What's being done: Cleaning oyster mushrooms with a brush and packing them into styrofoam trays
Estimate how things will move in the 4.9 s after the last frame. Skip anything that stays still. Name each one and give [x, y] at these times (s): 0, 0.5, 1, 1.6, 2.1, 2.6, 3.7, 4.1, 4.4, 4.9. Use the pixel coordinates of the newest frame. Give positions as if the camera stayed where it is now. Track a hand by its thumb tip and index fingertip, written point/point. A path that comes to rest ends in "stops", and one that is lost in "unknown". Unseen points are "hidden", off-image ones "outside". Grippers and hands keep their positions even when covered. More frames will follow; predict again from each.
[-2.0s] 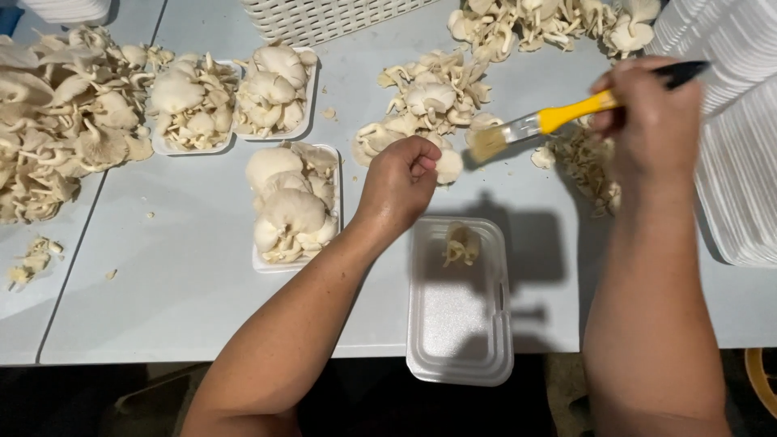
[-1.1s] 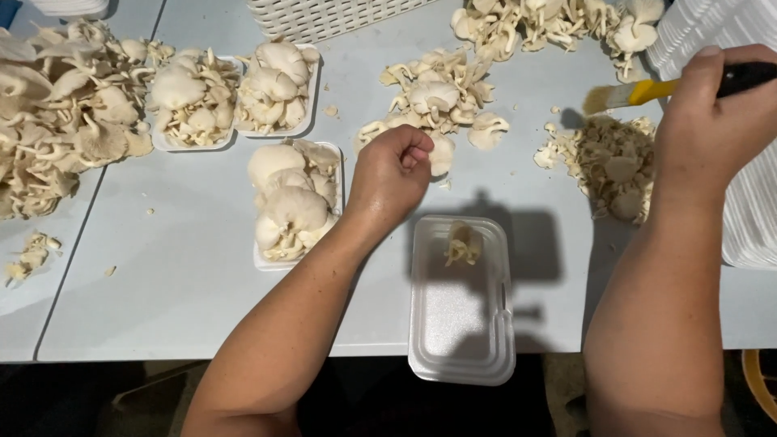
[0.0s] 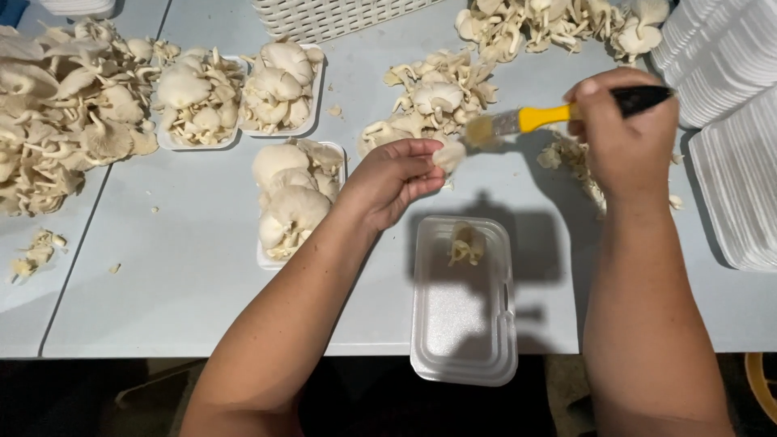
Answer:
yellow and black paintbrush: [559, 114] [587, 102] [543, 125] [589, 119] [541, 125] [544, 122] [509, 123] [528, 122] [524, 121] [531, 128]
small round-capped oyster mushroom: [448, 157] [476, 211] [478, 227] [480, 246] stops
small cream oyster mushroom: hidden [438, 151] [438, 151] [449, 149] [433, 163] [442, 158] [452, 255] stops
small thin-stemmed oyster mushroom: hidden hidden hidden hidden hidden hidden [441, 143] [437, 152] [435, 158] [430, 168]
left hand: [434, 164]/[437, 148] [460, 201]/[473, 195] [465, 256]/[500, 275] [418, 161]/[438, 159] [433, 160]/[436, 147] [431, 156]/[428, 150] [441, 206]/[461, 200] [412, 174]/[430, 167] [412, 174]/[428, 164] [435, 166]/[443, 153]
right hand: [589, 84]/[581, 98] [623, 74]/[620, 81] [566, 91]/[557, 105] [608, 85]/[606, 98] [575, 88]/[561, 103] [584, 86]/[568, 100] [527, 105]/[518, 112] [548, 93]/[537, 108] [544, 95]/[533, 109] [567, 92]/[556, 106]

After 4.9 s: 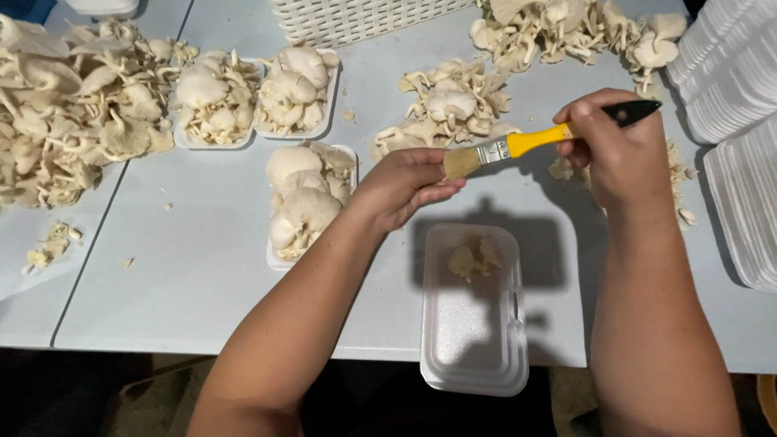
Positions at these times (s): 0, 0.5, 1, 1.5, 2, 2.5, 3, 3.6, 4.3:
yellow and black paintbrush: [545, 137] [568, 115] [554, 128] [550, 128] [531, 130] [555, 116] [541, 131] [551, 125] [570, 115]
small thin-stemmed oyster mushroom: [442, 174] [441, 153] [440, 157] [452, 204] [463, 250] stops
small pale oyster mushroom: hidden [459, 166] [459, 166] [459, 166] [440, 188] [443, 170] [435, 139] [439, 145] [436, 150]
left hand: [447, 172]/[455, 159] [439, 163]/[445, 141] [426, 162]/[448, 140] [463, 233]/[441, 248] [426, 188]/[428, 171] [443, 173]/[454, 159] [435, 147]/[438, 136] [426, 136]/[428, 136] [432, 150]/[441, 136]
right hand: [582, 102]/[571, 116] [603, 93]/[597, 103] [591, 96]/[583, 108] [574, 104]/[567, 113] [551, 108]/[540, 118] [593, 90]/[581, 100] [579, 98]/[563, 113] [584, 99]/[573, 109] [617, 92]/[604, 101]

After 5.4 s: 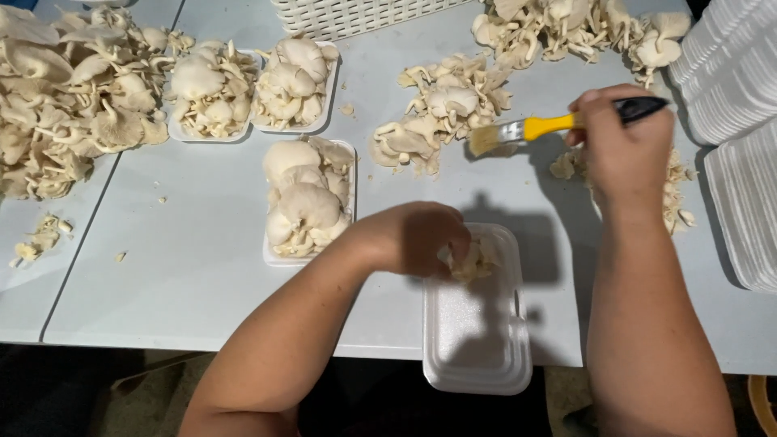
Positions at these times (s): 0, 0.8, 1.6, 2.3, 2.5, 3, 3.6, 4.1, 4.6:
yellow and black paintbrush: [559, 124] [542, 124] [577, 115] [627, 96] [630, 95] [641, 91] [629, 92] [569, 107] [582, 101]
large oyster mushroom: [452, 101] [452, 101] [452, 101] [452, 101] [452, 101] [460, 111] [471, 124] [439, 131] [443, 143]
left hand: [442, 267]/[457, 272] [432, 165]/[446, 165] [440, 217]/[470, 223] [477, 137]/[499, 139] [508, 117]/[543, 106] [482, 120]/[479, 124] [459, 128]/[476, 125] [420, 144]/[430, 106] [423, 155]/[442, 116]
right hand: [586, 100]/[578, 105] [571, 99]/[561, 109] [613, 91]/[605, 101] [672, 70]/[657, 86] [674, 74]/[655, 89] [687, 72]/[665, 90] [681, 71]/[667, 83] [608, 85]/[598, 90] [633, 81]/[611, 91]

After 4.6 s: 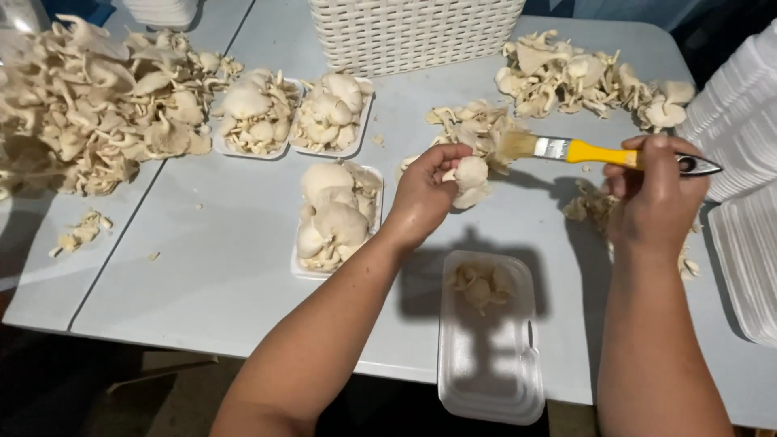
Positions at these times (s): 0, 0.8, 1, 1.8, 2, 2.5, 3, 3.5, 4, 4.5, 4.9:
yellow and black paintbrush: [602, 154] [615, 155] [621, 155] [614, 156] [603, 159] [568, 168] [586, 163] [635, 152] [647, 153] [643, 152] [634, 153]
large oyster mushroom: [470, 180] [472, 176] [503, 212] [499, 297] stops
flat-capped oyster mushroom: hidden hidden hidden hidden hidden [475, 175] [486, 277] [508, 314] stops
small heap of oyster mushrooms: [474, 134] [474, 134] [474, 134] [474, 134] [474, 134] [474, 134] [474, 134] [474, 134] [506, 149] [504, 168] [501, 173]
left hand: [451, 189]/[472, 155] [467, 166]/[464, 178] [506, 211]/[498, 223] [495, 201]/[512, 196] [493, 190]/[500, 191] [467, 172]/[464, 157] [479, 260]/[492, 280] [499, 141]/[507, 155] [528, 90]/[479, 104] [515, 178]/[526, 151] [495, 209]/[544, 205]
right hand: [648, 141]/[628, 148] [654, 140]/[644, 151] [662, 140]/[657, 149] [649, 136]/[636, 145] [639, 142]/[626, 149] [614, 146]/[596, 152] [625, 142]/[609, 151] [685, 140]/[673, 143] [697, 139]/[671, 148] [694, 139]/[670, 148] [678, 141]/[658, 153]

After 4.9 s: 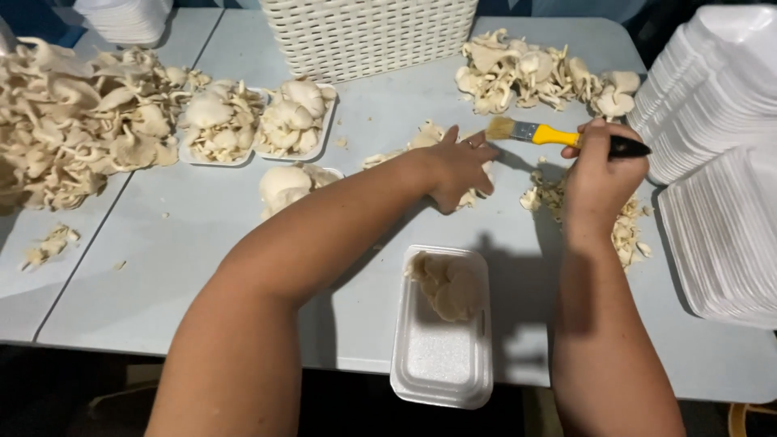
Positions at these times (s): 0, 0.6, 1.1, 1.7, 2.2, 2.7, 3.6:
yellow and black paintbrush: [561, 137] [572, 136] [575, 134] [562, 136] [515, 152] [506, 156] [540, 141]
curved-stemmed oyster mushroom: hidden hidden hidden [444, 166] [409, 155] [400, 169] [430, 254]
left hand: [443, 199]/[492, 194] [383, 195]/[425, 146] [403, 144]/[410, 128] [429, 169]/[432, 168] [406, 163]/[399, 158] [416, 184]/[416, 158] [430, 251]/[434, 252]
right hand: [598, 123]/[582, 136] [612, 120]/[599, 127] [617, 117]/[598, 129] [600, 120]/[586, 133] [550, 128]/[537, 139] [545, 134]/[535, 142] [581, 122]/[562, 131]

